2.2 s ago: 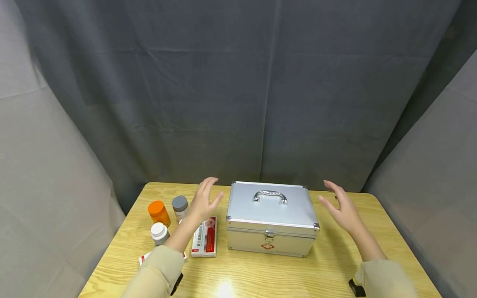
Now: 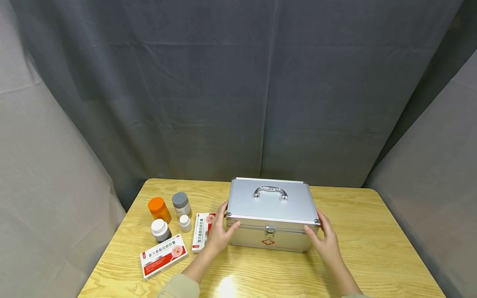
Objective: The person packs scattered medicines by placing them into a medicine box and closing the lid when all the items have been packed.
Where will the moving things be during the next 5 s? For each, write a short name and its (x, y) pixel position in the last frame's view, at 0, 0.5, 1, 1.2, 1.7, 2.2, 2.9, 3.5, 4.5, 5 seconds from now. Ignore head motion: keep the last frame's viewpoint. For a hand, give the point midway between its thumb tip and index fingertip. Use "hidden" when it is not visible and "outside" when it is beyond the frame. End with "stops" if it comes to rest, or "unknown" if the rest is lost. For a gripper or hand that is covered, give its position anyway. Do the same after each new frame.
left hand: (241, 209) (241, 209) (241, 209) (242, 208) (242, 207) (242, 205) (242, 200) (243, 195) (243, 186) (244, 182)
right hand: (316, 216) (315, 216) (315, 215) (315, 215) (315, 215) (316, 212) (316, 207) (315, 203) (313, 199) (314, 195)

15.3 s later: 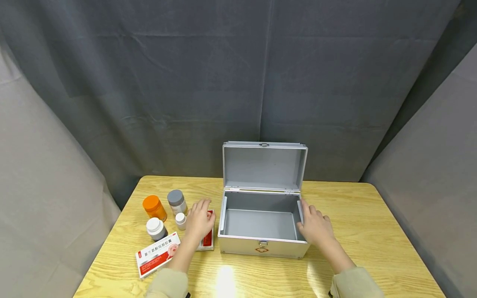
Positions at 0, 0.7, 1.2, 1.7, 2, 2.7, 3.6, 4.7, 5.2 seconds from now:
red and white medicine carton: (203, 230) (203, 230) (203, 230) (203, 230) (203, 229) (202, 230) (203, 228) (203, 218) (203, 211)
left hand: (220, 205) (216, 217) (215, 219) (214, 221) (215, 222) (215, 224) (216, 222) (215, 213) (216, 208)

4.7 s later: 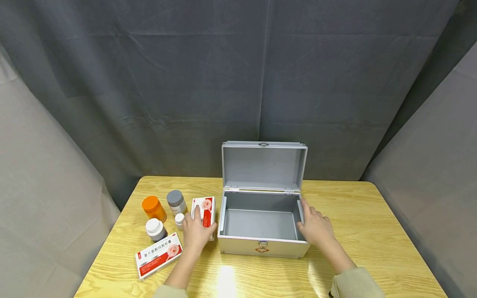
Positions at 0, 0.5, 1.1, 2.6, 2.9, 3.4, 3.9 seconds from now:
red and white medicine carton: (203, 219) (203, 212) (209, 205) (243, 201) (248, 204) (255, 209) (260, 214)
left hand: (215, 213) (216, 208) (222, 204) (252, 203) (256, 207) (262, 212) (268, 216)

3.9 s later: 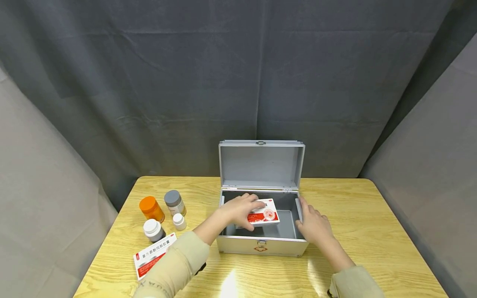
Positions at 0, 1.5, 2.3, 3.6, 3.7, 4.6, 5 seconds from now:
red and white medicine carton: (258, 213) (265, 217) (268, 218) (275, 220) stops
left hand: (266, 215) (273, 219) (276, 219) (282, 223) stops

